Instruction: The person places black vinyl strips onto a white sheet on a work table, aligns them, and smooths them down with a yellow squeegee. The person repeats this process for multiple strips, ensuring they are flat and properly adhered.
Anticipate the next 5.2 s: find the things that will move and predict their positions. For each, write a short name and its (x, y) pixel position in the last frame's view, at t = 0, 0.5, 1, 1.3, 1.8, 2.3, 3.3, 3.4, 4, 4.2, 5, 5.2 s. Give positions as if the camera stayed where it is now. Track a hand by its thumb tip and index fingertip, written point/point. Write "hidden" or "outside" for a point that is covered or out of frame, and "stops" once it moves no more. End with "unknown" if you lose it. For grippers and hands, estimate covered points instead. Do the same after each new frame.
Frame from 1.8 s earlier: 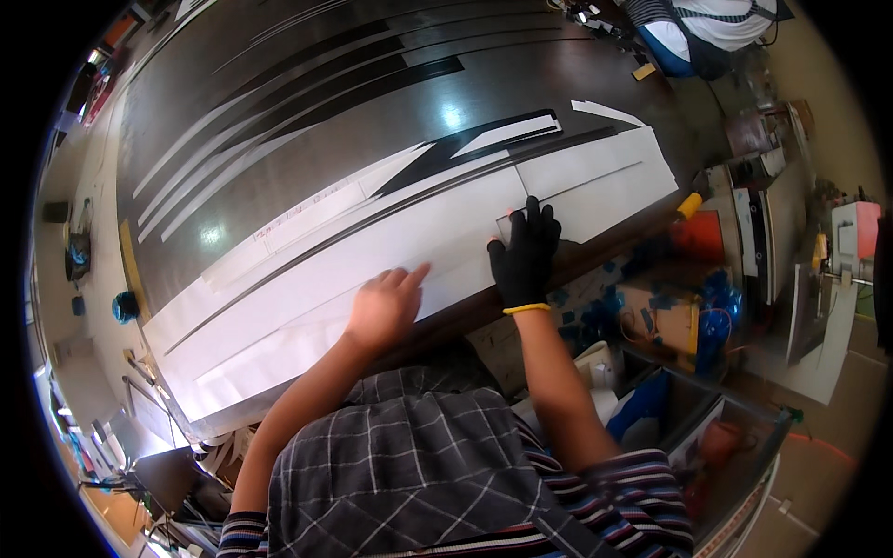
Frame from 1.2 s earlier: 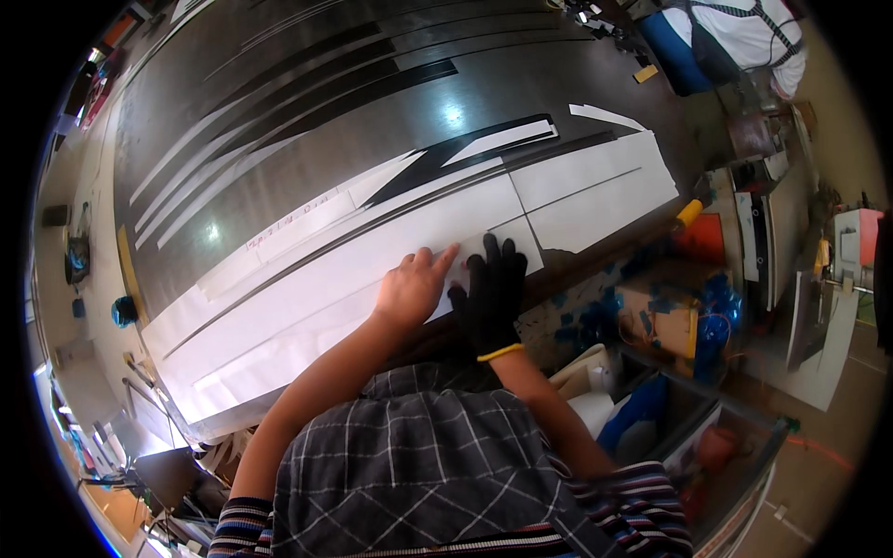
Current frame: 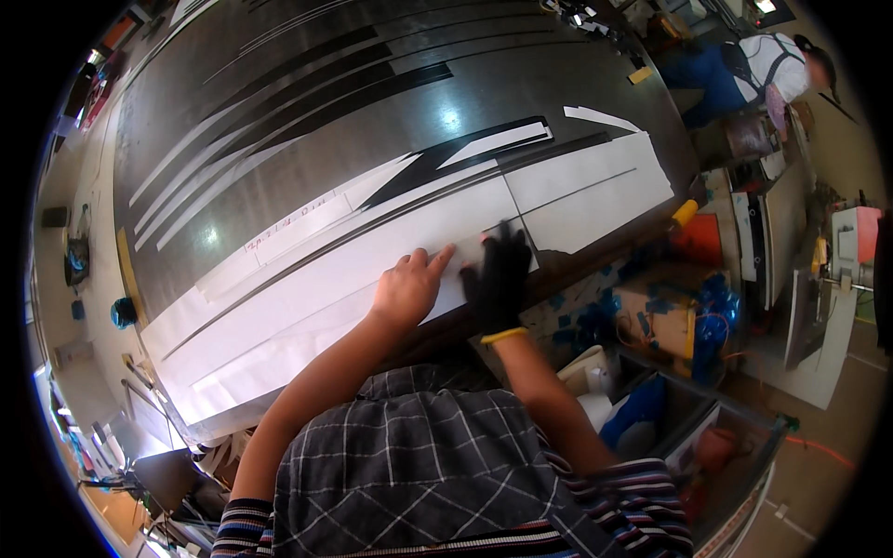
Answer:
yellow-handled sealing iron: (688, 208) (688, 208) (688, 208) (688, 208) (688, 208) (688, 206) (347, 351) (346, 350) (191, 427) (257, 395) (660, 212) (680, 204)
white backing paper strip: (342, 306) (342, 306) (342, 306) (341, 309) (342, 305) (203, 480) (213, 455) (213, 455) hidden hidden hidden hidden
left hand: (430, 279)/(448, 249) (429, 275)/(447, 247) (426, 277)/(445, 248) (426, 280)/(447, 250) (426, 285)/(437, 284) (230, 495)/(226, 496) (258, 462)/(251, 460) (262, 464)/(256, 461) (294, 460)/(291, 460) (302, 451)/(299, 450) (344, 413)/(339, 415) (351, 407)/(346, 410)
right hand: (469, 264)/(483, 244) (456, 291)/(464, 265) (483, 234)/(490, 234) (449, 276)/(454, 271) (502, 253)/(523, 208) (673, 204)/(681, 205) (380, 368)/(396, 356) (379, 368)/(394, 355) (239, 417)/(237, 393) (297, 396)/(301, 372) (638, 223)/(641, 226) (666, 211)/(682, 213)

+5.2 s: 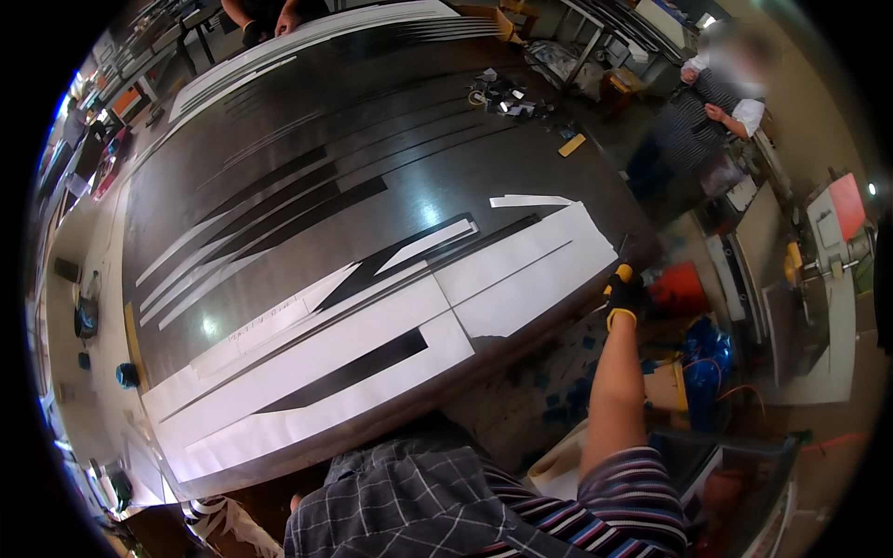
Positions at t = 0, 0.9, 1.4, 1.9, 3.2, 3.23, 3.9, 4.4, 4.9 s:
tapered black vinyl strip: (352, 372) (354, 379) (334, 362) (357, 350) (375, 348) stops
left hand: (327, 474)/(323, 476) (404, 446)/(398, 449) (409, 460)/(403, 464) (307, 395)/(302, 392) (247, 438)/(235, 422) stops
right hand: (610, 276)/(628, 274) (539, 272)/(538, 266) (530, 273)/(531, 267) (425, 351)/(419, 338) (391, 372)/(388, 358) (385, 376)/(381, 362) (381, 372)/(376, 356) (382, 370)/(378, 355) (358, 379)/(346, 366)

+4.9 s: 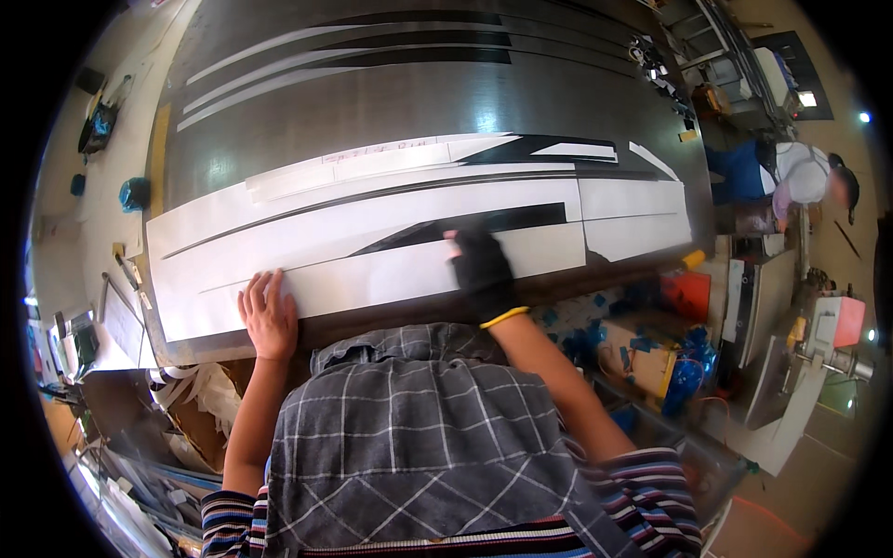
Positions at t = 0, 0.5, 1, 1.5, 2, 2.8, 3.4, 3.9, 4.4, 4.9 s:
tapered black vinyl strip: (446, 227) (449, 231) (456, 228) (463, 227) (461, 230) (477, 223) (474, 220) (439, 229) (449, 228) (374, 129)
left hand: (284, 297)/(277, 271) (276, 299)/(271, 272) (286, 295)/(280, 270) (286, 318)/(259, 291) (374, 298)/(358, 253) (322, 299)/(306, 262) (309, 298)/(295, 265) (275, 297)/(270, 274) (358, 291)/(341, 276) (380, 290)/(358, 279)
right hand: (461, 254)/(455, 236) (503, 248)/(500, 230) (479, 254)/(479, 237) (301, 283)/(302, 273) (227, 290)/(230, 284) (343, 270)/(347, 261) (369, 266)/(372, 256) (565, 234)/(566, 222) (623, 215)/(626, 211) (596, 121)/(598, 120)

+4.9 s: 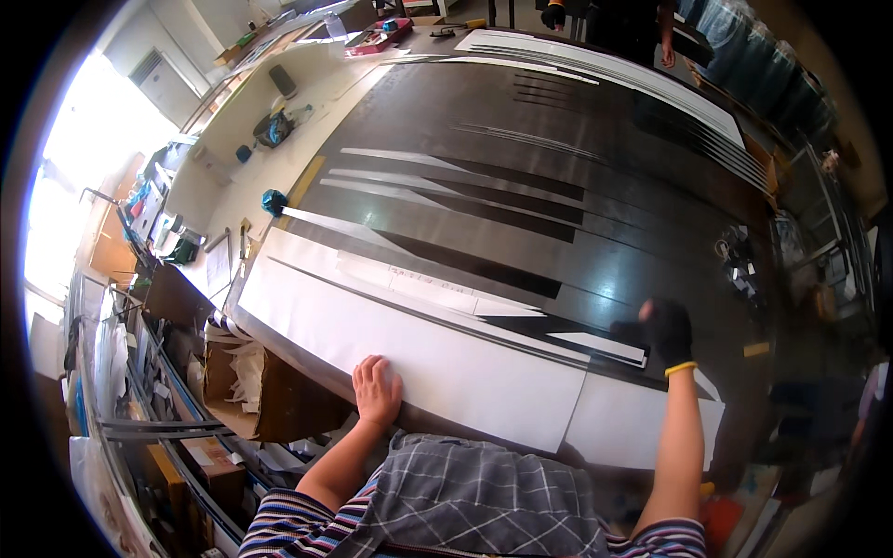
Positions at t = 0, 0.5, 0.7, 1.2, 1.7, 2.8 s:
tapered black vinyl strip: (453, 259) (495, 246) stops
left hand: (396, 379)/(384, 362) (378, 374)/(369, 357) (344, 348)/(330, 330) (355, 189)/(320, 165) (391, 320)/(391, 310) (350, 341)/(330, 331)
right hand: (647, 314)/(650, 314) (663, 315)/(677, 305) (650, 403)/(673, 396) (626, 451)/(648, 453) (630, 449)/(649, 452) (642, 446)/(661, 446)

